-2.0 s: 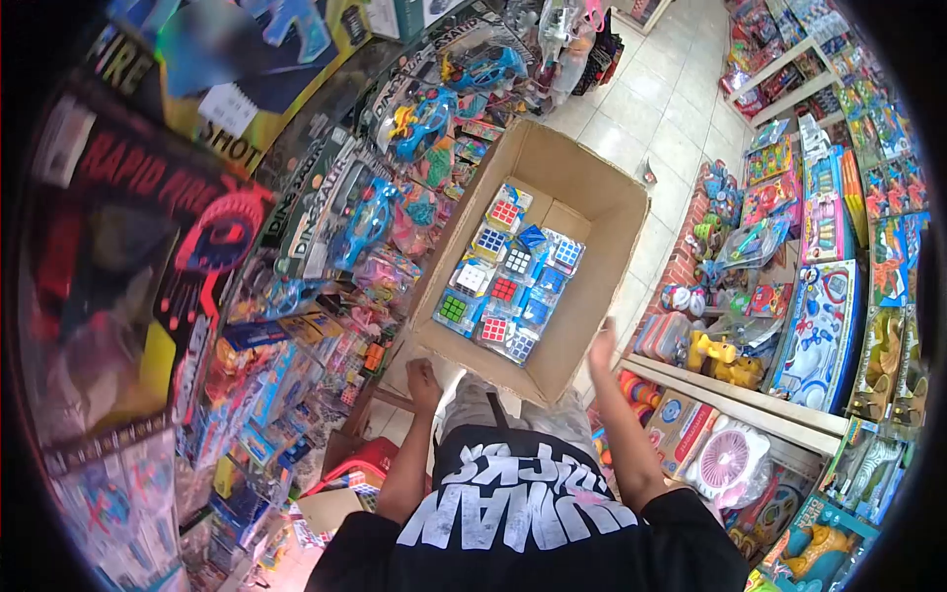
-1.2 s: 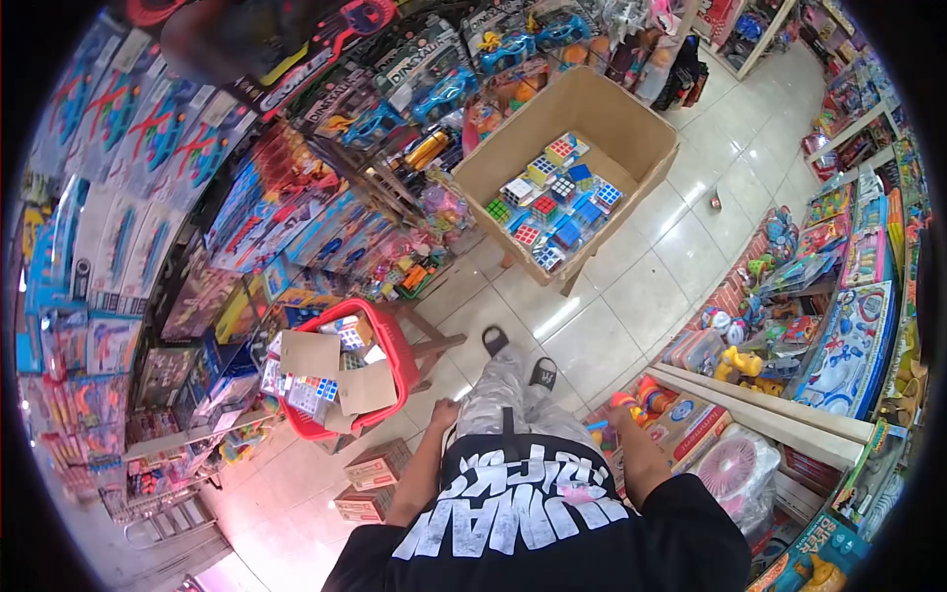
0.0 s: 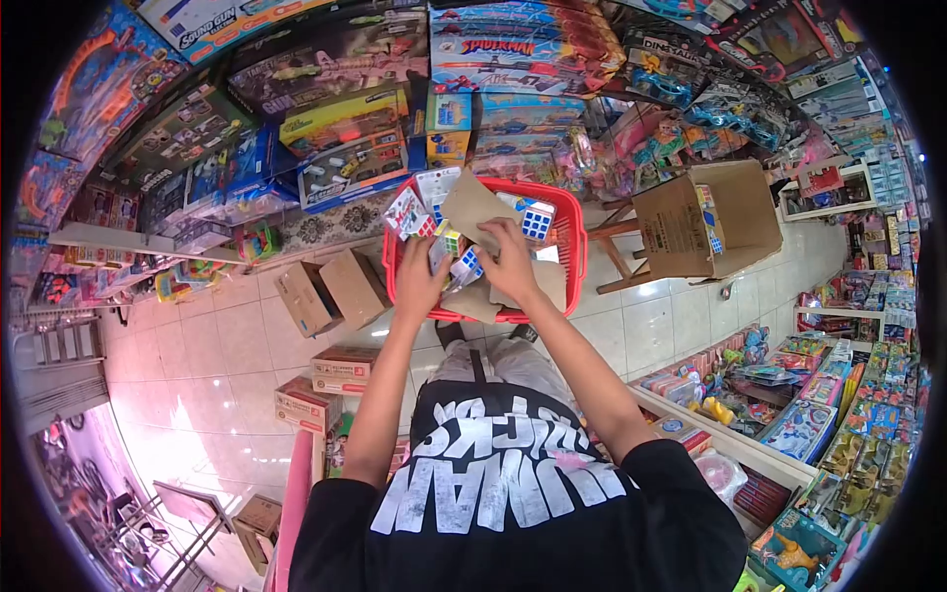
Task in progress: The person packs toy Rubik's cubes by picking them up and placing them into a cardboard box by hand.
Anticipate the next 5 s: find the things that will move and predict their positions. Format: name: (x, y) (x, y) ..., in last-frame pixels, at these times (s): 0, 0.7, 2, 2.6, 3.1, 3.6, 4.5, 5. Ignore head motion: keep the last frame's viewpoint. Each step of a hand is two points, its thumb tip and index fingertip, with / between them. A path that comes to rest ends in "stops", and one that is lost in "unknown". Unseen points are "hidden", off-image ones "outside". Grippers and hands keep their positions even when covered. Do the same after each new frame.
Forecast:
puzzle cube in clear pack with white card: (442, 249) (428, 266) (680, 278) (726, 203) (742, 194) (721, 212) (719, 220) (716, 218)
puzzle cube in clear pack with red and white card: (466, 268) (510, 263) (675, 289) (735, 243) (753, 211) (732, 232) (724, 239) (724, 239)
left hand: (445, 258)/(433, 243) (409, 252)/(414, 249) (693, 299)/(678, 283) (737, 213)/(728, 206) (750, 203)/(742, 196) (732, 210)/(720, 205) (719, 224)/(722, 214) (717, 219)/(721, 209)
right hand: (489, 248)/(488, 229) (540, 253)/(535, 254) (717, 311)/(716, 302) (749, 249)/(748, 252) (764, 212)/(764, 221) (735, 228)/(742, 238) (724, 238)/(729, 240) (724, 236)/(726, 234)

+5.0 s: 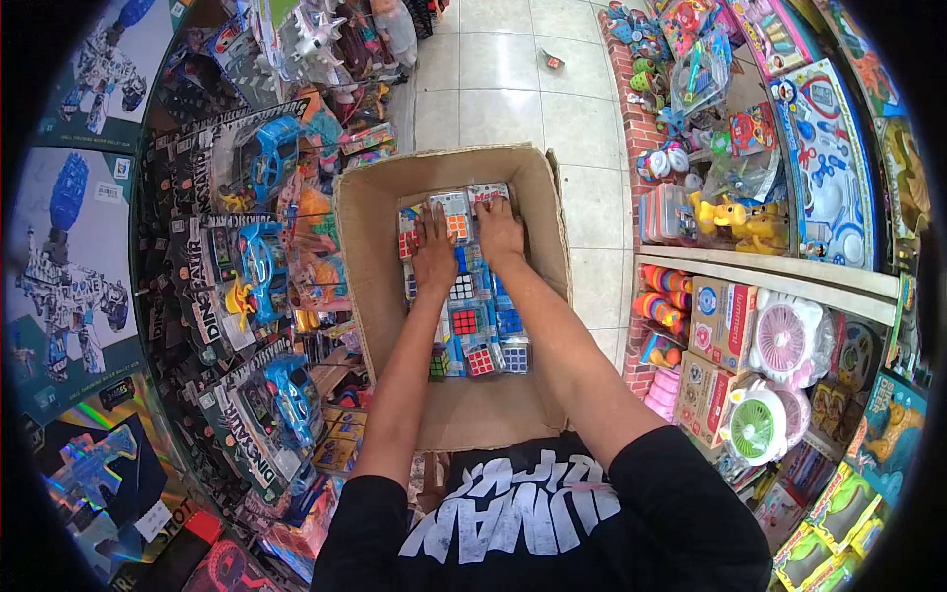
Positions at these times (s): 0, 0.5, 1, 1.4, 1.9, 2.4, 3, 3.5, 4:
left hand: (455, 234)/(436, 210) (374, 304)/(350, 273) (448, 400)/(439, 388) (491, 421)/(486, 418) (554, 478)/(555, 478) (536, 524)/(537, 518) (473, 578)/(460, 570) outside/(472, 586) outside/(485, 587)
right hand: (486, 222)/(482, 208) (480, 220)/(470, 200) (547, 344)/(542, 325) (568, 379)/(569, 368) (658, 386)/(661, 380) (586, 404)/(590, 401) (479, 572)/(465, 572) outside/(489, 588) (512, 569)/(493, 552)

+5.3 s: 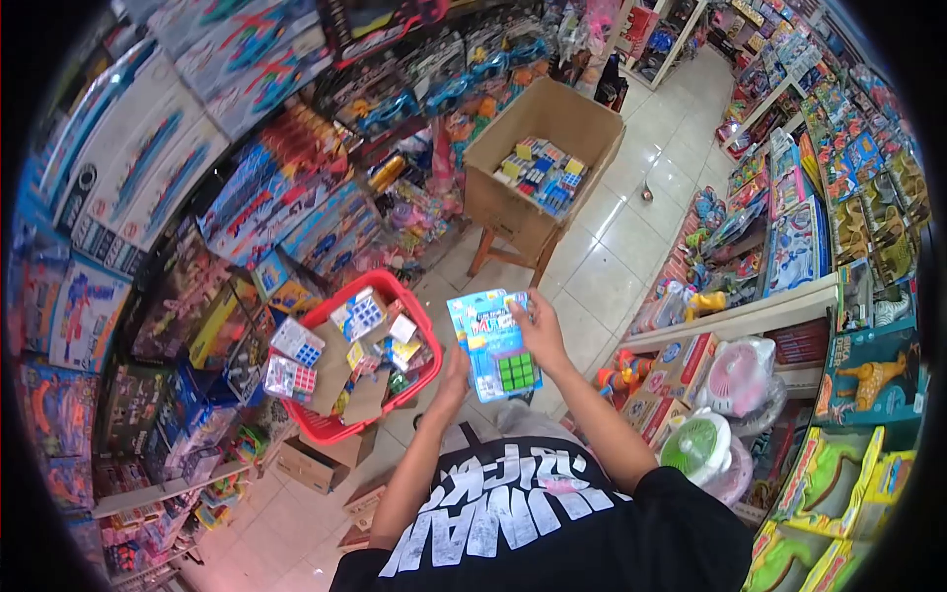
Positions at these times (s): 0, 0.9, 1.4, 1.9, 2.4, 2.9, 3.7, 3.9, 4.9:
blue Magic cube pack, blue face: hidden hidden (516, 188) (509, 210) (511, 198) stops
blue Magic cube pack, green face: (496, 348) (539, 177) (548, 188) (539, 218) (538, 220) (538, 208) stops
left hand: (465, 349)/(470, 338) (513, 160)/(511, 165) (531, 180)/(520, 183) (517, 206)/(495, 209) (524, 196)/(506, 199) (521, 178)/(515, 177) (487, 441)/(484, 441) (476, 477)/(477, 481) (287, 420)/(279, 415)
right hand: (512, 302)/(512, 300) (563, 198)/(562, 176) (548, 176)/(556, 180) (535, 213)/(541, 218) (539, 221)/(537, 222) (548, 206)/(546, 199) (600, 380)/(598, 381) (606, 391)/(616, 399) (330, 359)/(327, 343)

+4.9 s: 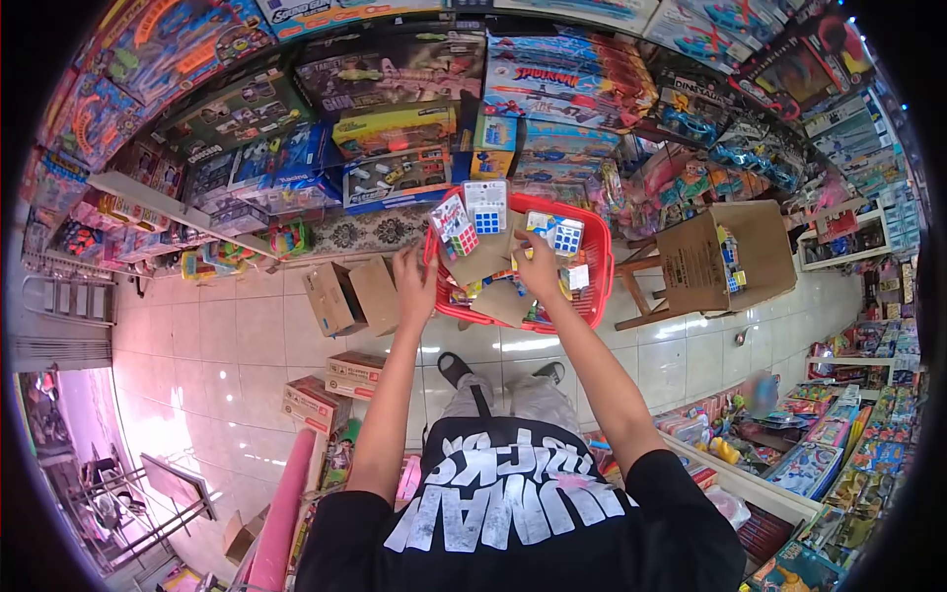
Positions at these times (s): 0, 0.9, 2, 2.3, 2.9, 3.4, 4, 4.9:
puzzle cube in clear pack with red and white card: (454, 229) (489, 270) (687, 308) (738, 261) (694, 260) (712, 262) stops
puzzle cube in clear pack with white card: (487, 209) (520, 268) (708, 324) (752, 292) (719, 282) (711, 290) (725, 285) (719, 286)
left hand: (431, 260)/(422, 248) (490, 283)/(483, 276) (698, 313)/(695, 302) (749, 273)/(748, 262) (701, 271)/(698, 252) (706, 264)/(717, 265) (708, 263)/(717, 258) (622, 281)/(617, 278)
right hand: (516, 247)/(523, 232) (522, 278)/(535, 266) (708, 340)/(709, 326) (751, 303)/(758, 294) (712, 277)/(725, 288) (709, 287)/(710, 287) (723, 283)/(725, 285) (668, 377)/(662, 381)

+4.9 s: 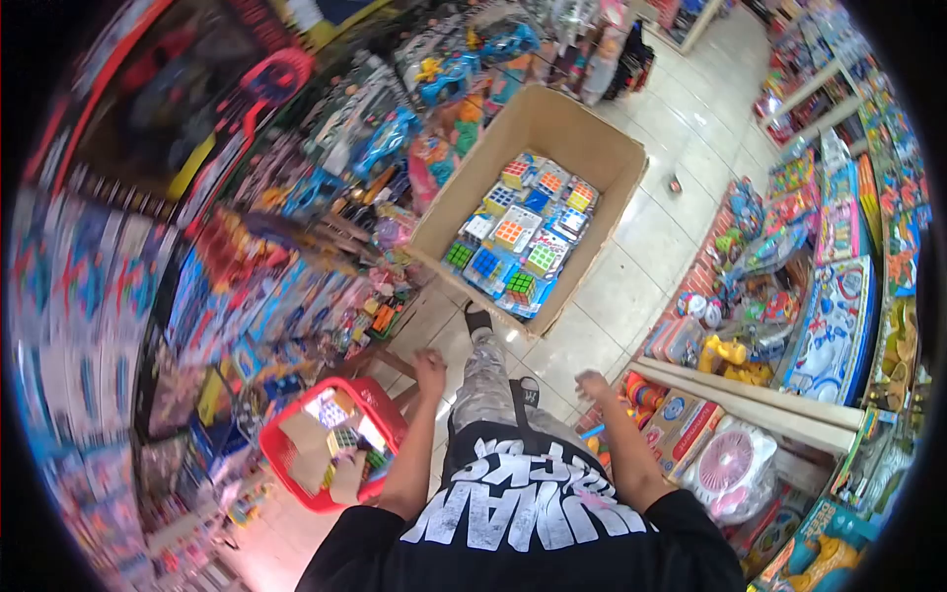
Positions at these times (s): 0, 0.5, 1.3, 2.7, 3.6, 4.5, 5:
blue Magic cube pack, white face: hidden hidden hidden hidden (320, 490) (373, 467) (472, 435)
left hand: (437, 355)/(432, 354) (437, 504)/(440, 505) (327, 506)/(323, 501) (305, 517)/(305, 514) (304, 502)/(304, 492) (359, 478)/(358, 455) (442, 444)/(446, 432)
right hand: (574, 376)/(575, 380) (591, 431)/(594, 425) (351, 507)/(336, 493) (327, 482)/(306, 472) (320, 482)/(321, 478) (382, 471)/(395, 452) (488, 441)/(489, 421)

